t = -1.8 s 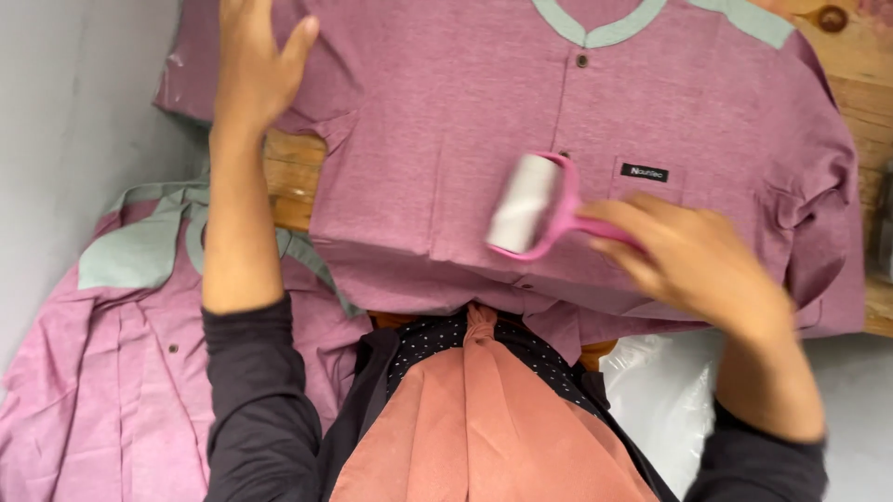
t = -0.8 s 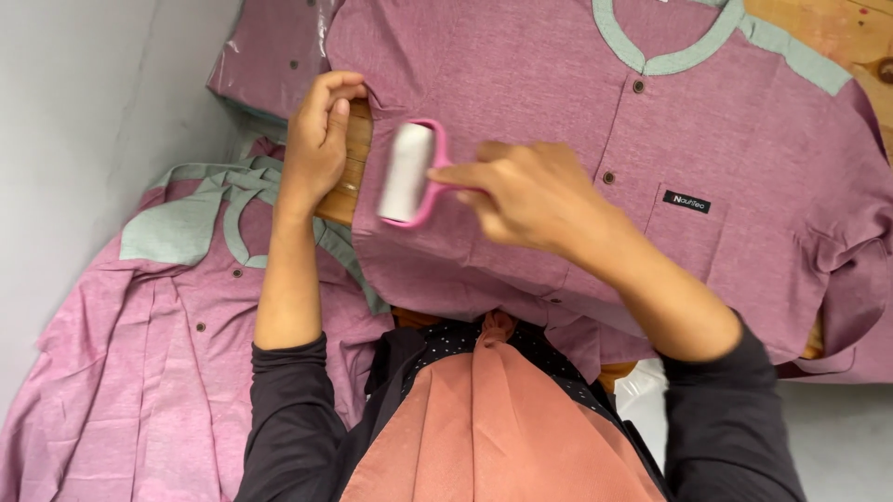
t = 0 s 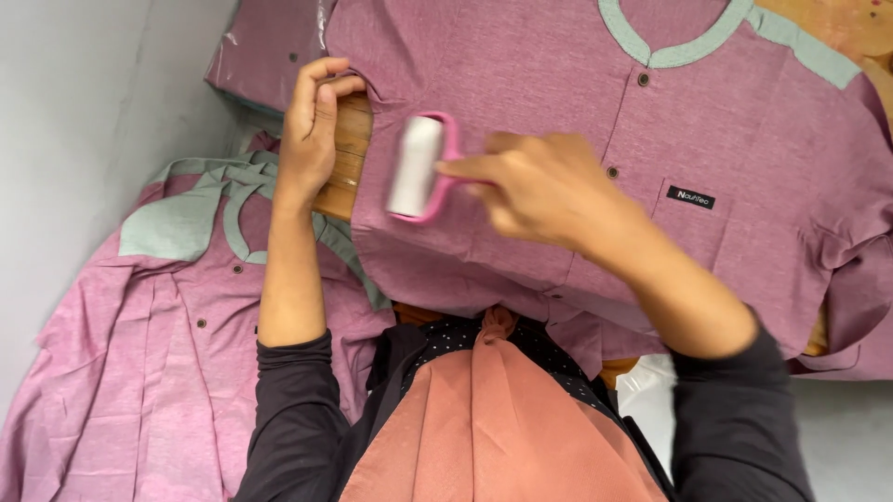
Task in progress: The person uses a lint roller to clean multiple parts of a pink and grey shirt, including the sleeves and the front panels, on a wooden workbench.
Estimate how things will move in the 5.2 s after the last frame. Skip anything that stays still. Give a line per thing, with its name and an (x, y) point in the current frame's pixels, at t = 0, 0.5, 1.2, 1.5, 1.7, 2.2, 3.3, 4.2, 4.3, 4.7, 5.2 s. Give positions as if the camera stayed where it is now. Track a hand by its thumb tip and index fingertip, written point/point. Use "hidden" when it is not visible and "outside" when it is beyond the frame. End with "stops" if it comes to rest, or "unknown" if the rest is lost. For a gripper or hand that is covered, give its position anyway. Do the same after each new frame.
pink lint roller: (435, 170) (619, 241) (510, 242) (572, 161) (481, 35) (609, 186) (776, 235) (793, 286) (799, 201) (829, 56) (835, 304)
left hand: (330, 85)/(346, 66) (327, 83)/(346, 65) (346, 95)/(368, 78) (391, 122)/(392, 98) (396, 129)/(392, 101) (416, 52)/(411, 38) outside outside stops
right hand: (481, 185)/(446, 168) (674, 270)/(627, 241) (555, 279)/(511, 245) (604, 203)/(589, 166) (507, 75)/(504, 35) (640, 225)/(626, 179) (799, 285)/(801, 243) (813, 347)/(824, 300) (810, 257)/(823, 217) (827, 113)/(841, 76) (855, 361)/(867, 318)

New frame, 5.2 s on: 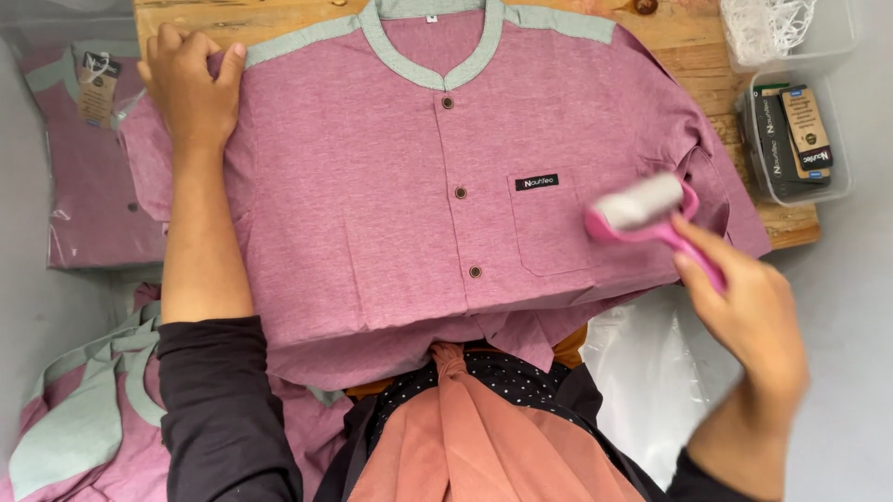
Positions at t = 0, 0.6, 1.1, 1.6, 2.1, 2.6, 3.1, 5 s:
pink lint roller: (649, 216) (587, 81) (512, 229) (707, 240) (570, 176) (558, 64) (628, 181) (400, 226)
right hand: (681, 257)/(676, 216) (615, 122)/(605, 88) (569, 244)/(549, 221) (745, 248)/(723, 221) (619, 198)/(600, 172) (581, 97)/(576, 74) (669, 227)/(658, 185) (444, 228)/(410, 221)

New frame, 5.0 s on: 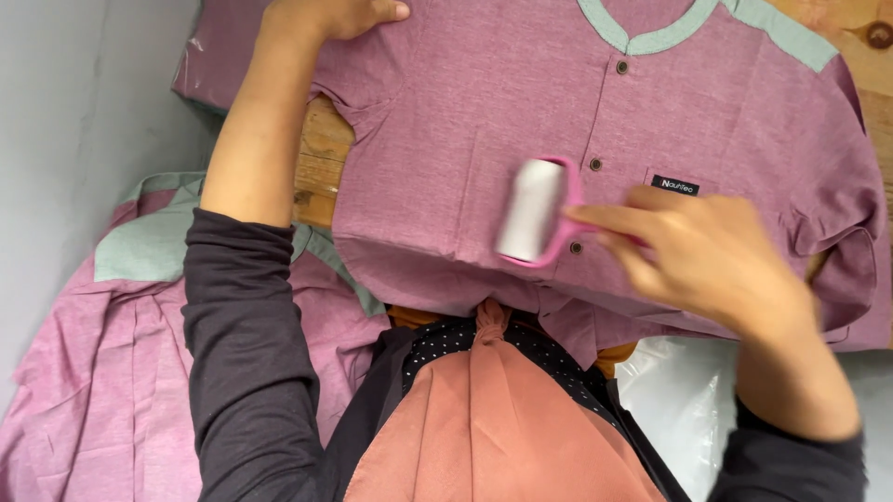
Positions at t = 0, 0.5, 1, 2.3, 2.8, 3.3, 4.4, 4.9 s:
pink lint roller: (553, 215) (456, 222) (500, 18) (776, 155) (802, 193) (796, 148) (658, 264) (424, 189)
right hand: (603, 236)/(563, 213) (498, 263)/(467, 222) (530, 62)/(522, 23) (781, 215)/(795, 168) (813, 248)/(819, 202) (804, 204)/(814, 159) (713, 301)/(686, 266) (461, 222)/(435, 190)

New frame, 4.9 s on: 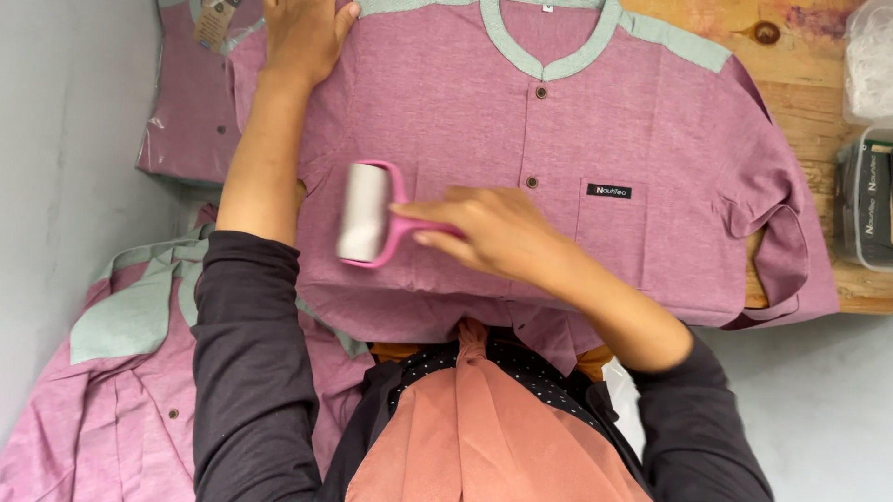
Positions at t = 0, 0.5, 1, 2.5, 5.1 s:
pink lint roller: (385, 216) (492, 98) (489, 74) (760, 60) (759, 212)
right hand: (423, 241)/(397, 216) (521, 140)/(518, 102) (522, 119)/(513, 72) (724, 108)/(718, 75) (739, 291)/(726, 254)

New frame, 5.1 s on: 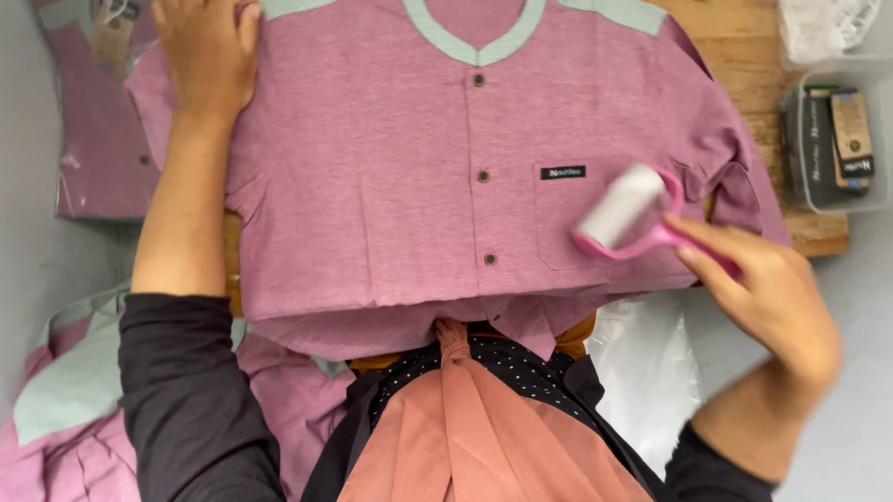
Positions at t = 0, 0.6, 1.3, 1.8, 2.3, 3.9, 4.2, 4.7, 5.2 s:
pink lint roller: (639, 220) (778, 230) outside outside outside (836, 27) (858, 13) outside outside
pink shirt with grey collar: (479, 172) (479, 172) (479, 172) (465, 163) (503, 144) (487, 70) stops
left hand: (253, 4)/(245, 10) (255, 12)/(234, 22) (46, 235)/(32, 224) (251, 320)/(253, 316) (92, 141)/(114, 143) outside outside outside outside
right hand: (682, 256)/(667, 220) (683, 260)/(674, 222) (848, 177)/(874, 166) (667, 276)/(678, 263) (857, 70)/(874, 49) (847, 138)/(862, 87) (850, 114)/(883, 83) (574, 51)/(575, 48) outside

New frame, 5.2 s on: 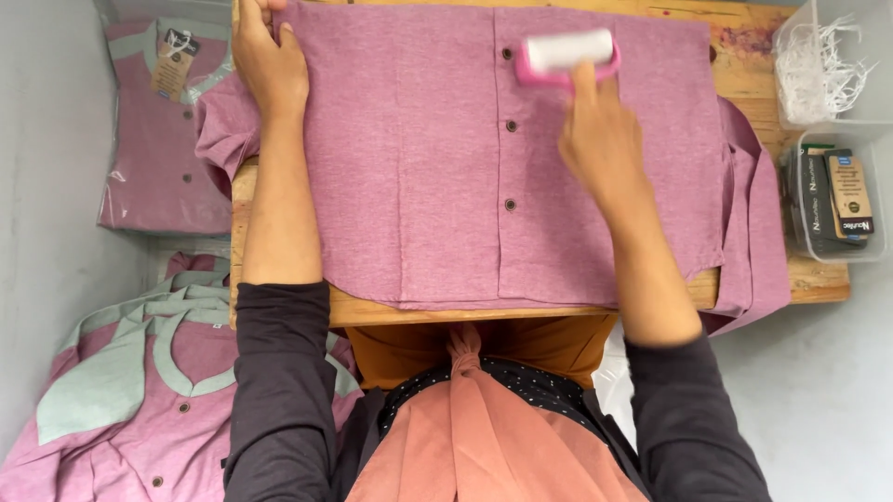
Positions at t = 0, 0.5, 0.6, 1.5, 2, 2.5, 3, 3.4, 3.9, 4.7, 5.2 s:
pink lint roller: (571, 64) (617, 196) (599, 100) (676, 179) (690, 87) (746, 177) (792, 80) (747, 311) (636, 48) (679, 300) (713, 37)
left hand: (283, 32)/(279, 11) (286, 30)/outside (285, 36)/(292, 19) (286, 35)/(295, 22) (283, 37)/(299, 30) (285, 37)/(303, 26) (285, 36)/(301, 26) (282, 39)/(299, 24) (278, 41)/(294, 31) stops
right hand: (581, 95)/(576, 88) (620, 234)/(622, 200) (593, 128)/(595, 115) (662, 213)/(663, 189) (644, 121)/(644, 100) (704, 220)/(706, 196) (703, 114)/(702, 103) (735, 343)/(731, 315) (589, 63)/(586, 40) (682, 343)/(677, 313) (642, 67)/(645, 54)

